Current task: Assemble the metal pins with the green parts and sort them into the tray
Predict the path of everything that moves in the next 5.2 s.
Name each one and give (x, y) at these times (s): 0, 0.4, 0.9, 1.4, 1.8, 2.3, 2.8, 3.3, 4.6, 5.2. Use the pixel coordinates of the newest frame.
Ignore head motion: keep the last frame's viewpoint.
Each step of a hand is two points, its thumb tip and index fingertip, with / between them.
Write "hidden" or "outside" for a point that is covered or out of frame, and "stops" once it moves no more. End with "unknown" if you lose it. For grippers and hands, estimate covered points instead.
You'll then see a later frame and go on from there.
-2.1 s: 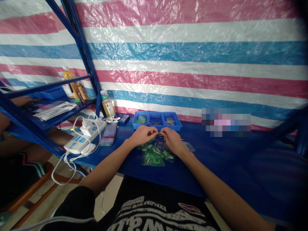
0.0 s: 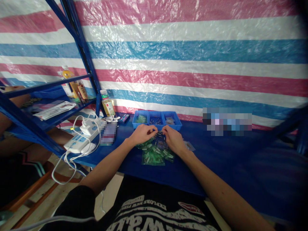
small metal pin: (160, 132) (159, 130) (154, 124) hidden hidden hidden hidden hidden hidden hidden
left hand: (157, 132)/(157, 133) (156, 130)/(156, 131) (153, 126)/(154, 124) (157, 132)/(158, 130) (157, 133)/(158, 134) stops

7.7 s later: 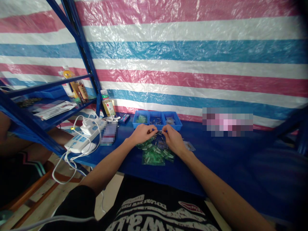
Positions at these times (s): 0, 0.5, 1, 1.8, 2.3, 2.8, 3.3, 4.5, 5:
small metal pin: (160, 132) (160, 131) (160, 131) (153, 125) (152, 122) hidden hidden hidden hidden
small metal pin: hidden hidden hidden hidden (161, 138) (160, 132) stops
left hand: (157, 132)/(157, 132) (157, 132)/(157, 132) (157, 131)/(157, 132) (153, 125)/(153, 126) (152, 124)/(152, 122) (158, 133)/(160, 131) (159, 134)/(159, 132) (159, 134)/(158, 135) (159, 134)/(158, 136)
right hand: (164, 132)/(162, 132) (164, 132)/(162, 133) (164, 131)/(163, 133) (165, 131)/(163, 134) (161, 138)/(164, 139) (163, 132)/(163, 134) (161, 133)/(159, 132) (161, 133)/(160, 134) (162, 133)/(160, 134)

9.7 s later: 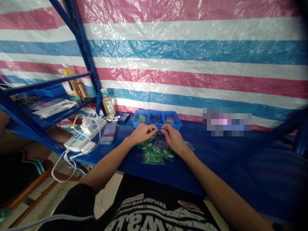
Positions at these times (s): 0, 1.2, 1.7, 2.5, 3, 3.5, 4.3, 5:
small metal pin: (160, 130) (160, 131) (159, 132) (159, 131) (155, 125) hidden hidden hidden
small clear plastic bag: hidden hidden hidden hidden hidden hidden (171, 136) (160, 133)
left hand: (157, 131)/(157, 132) (157, 132)/(158, 133) (158, 132)/(158, 133) (158, 133)/(158, 133) (155, 125)/(155, 126) (155, 128)/(157, 126) (149, 123)/(153, 123) (155, 132)/(156, 133)
right hand: (164, 131)/(162, 130) (164, 131)/(163, 135) (162, 132)/(160, 133) (161, 132)/(160, 134) (168, 127)/(165, 130) (175, 125)/(173, 127) (171, 135)/(170, 133) (163, 130)/(160, 130)

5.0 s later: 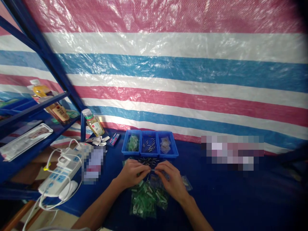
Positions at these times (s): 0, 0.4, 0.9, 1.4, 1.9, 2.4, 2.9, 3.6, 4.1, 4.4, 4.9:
small clear plastic bag: (154, 175) (153, 176) (153, 168) (155, 171) (153, 172) (154, 172) (156, 166) (155, 173) (167, 158) (165, 165) (165, 165)
left hand: (148, 172)/(150, 171) (148, 172)/(149, 171) (145, 169)/(153, 165) (149, 170)/(151, 168) (148, 170)/(153, 167) (149, 169)/(151, 168) (150, 170)/(153, 163) (151, 170)/(151, 170) (147, 167)/(148, 167) stops
right hand: (157, 172)/(154, 171) (155, 172)/(152, 171) (155, 172)/(160, 168) (156, 169)/(155, 171) (159, 168)/(159, 165) (156, 169)/(156, 172) (159, 170)/(161, 162) (156, 169)/(155, 172) (173, 158)/(172, 158) (170, 160)/(165, 155) (164, 185)/(164, 174)

